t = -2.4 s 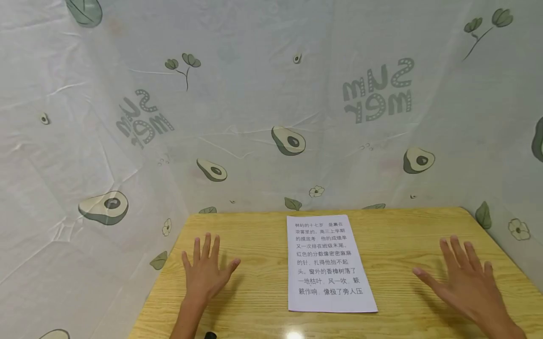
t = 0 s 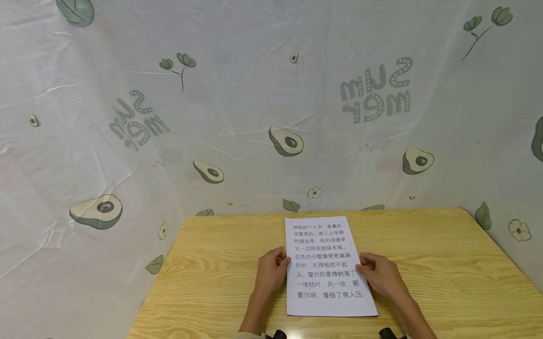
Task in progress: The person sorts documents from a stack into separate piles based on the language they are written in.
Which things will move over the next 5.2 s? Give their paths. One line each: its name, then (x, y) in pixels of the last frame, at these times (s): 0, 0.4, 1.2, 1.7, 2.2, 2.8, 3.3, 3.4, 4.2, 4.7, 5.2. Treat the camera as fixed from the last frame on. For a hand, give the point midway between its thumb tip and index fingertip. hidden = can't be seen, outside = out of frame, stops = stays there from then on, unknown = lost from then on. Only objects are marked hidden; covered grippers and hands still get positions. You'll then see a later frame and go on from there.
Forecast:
white sheet with Chinese text: (324, 262) (324, 262) (323, 262) (322, 262) (322, 262) (321, 261) (319, 260) (317, 260) (292, 260) (279, 260) (268, 261)
left hand: (293, 256) (294, 258) (295, 254) (294, 255) (294, 255) (293, 255) (289, 255) (287, 256) (263, 256) (250, 256) (240, 257)
right hand: (364, 260) (362, 260) (362, 259) (362, 261) (361, 260) (360, 258) (358, 257) (355, 258) (332, 261) (319, 259) (306, 260)

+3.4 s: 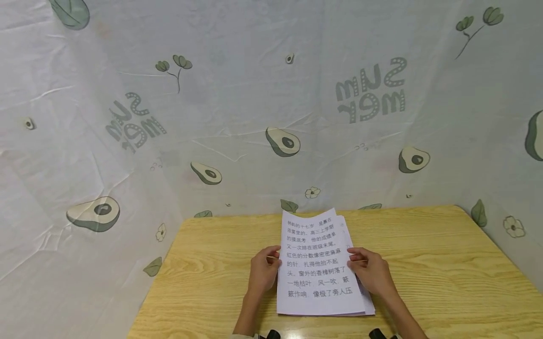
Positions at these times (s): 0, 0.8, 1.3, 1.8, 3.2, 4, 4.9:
white sheet with Chinese text: (315, 260) (291, 260) (277, 260) (266, 261) (250, 264) stops
left hand: (285, 256) (261, 257) (249, 256) (238, 257) (223, 260) (222, 255) (265, 250)
right hand: (353, 257) (330, 261) (317, 259) (304, 260) (286, 264) (291, 260) (341, 256)

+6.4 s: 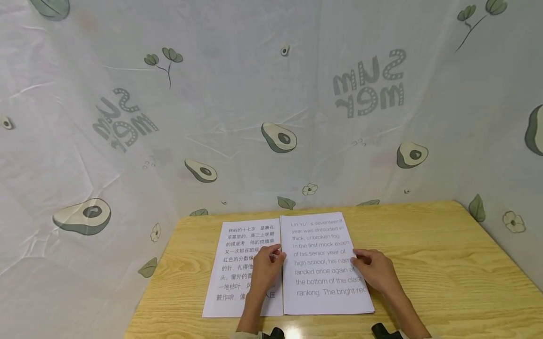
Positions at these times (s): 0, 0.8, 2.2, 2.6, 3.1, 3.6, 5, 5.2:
white sheet with English text: (319, 259) (319, 259) (321, 257) (333, 253) (354, 254) (371, 253) (403, 258) (403, 258)
left hand: (288, 250) (290, 252) (291, 251) (302, 250) (321, 250) (336, 249) (368, 248) (368, 249)
right hand: (358, 254) (357, 255) (360, 251) (374, 249) (396, 249) (412, 248) unknown

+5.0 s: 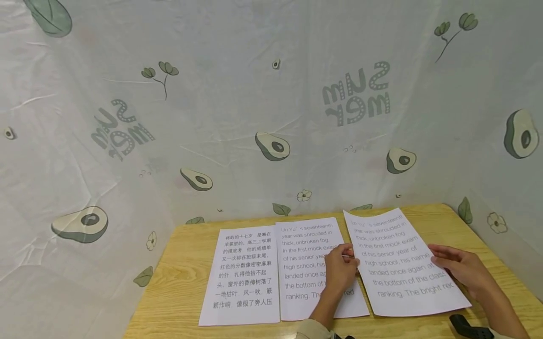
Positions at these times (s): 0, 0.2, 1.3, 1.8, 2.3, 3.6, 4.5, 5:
left hand: (361, 251) (362, 252) (321, 250) (300, 250) (285, 253) (288, 256) (284, 254) (291, 253)

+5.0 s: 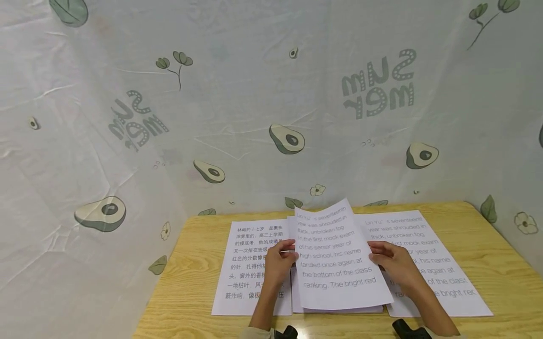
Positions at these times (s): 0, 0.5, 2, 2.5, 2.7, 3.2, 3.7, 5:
white sheet with English text: (333, 255) (362, 255) (409, 257) (416, 259) (416, 259) (412, 259) stops
left hand: (303, 248) (327, 247) (371, 248) (378, 247) (378, 246) (373, 245) (355, 246) (301, 243)
right hand: (374, 249) (404, 249) unknown

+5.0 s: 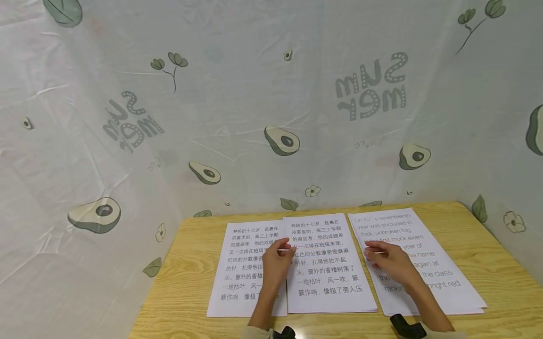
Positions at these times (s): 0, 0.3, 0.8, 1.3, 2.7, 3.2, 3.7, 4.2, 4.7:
white sheet with Chinese text: (322, 260) (322, 260) (322, 260) (324, 259) (323, 260) (324, 259) (322, 256) (309, 257) (286, 259)
left hand: (297, 244) (292, 244) (291, 245) (291, 247) (295, 251) (294, 250) (291, 248) (278, 250) (257, 253)
right hand: (370, 248) (363, 247) (362, 249) (361, 251) (357, 252) (359, 252) (359, 251) (347, 254) (324, 256)

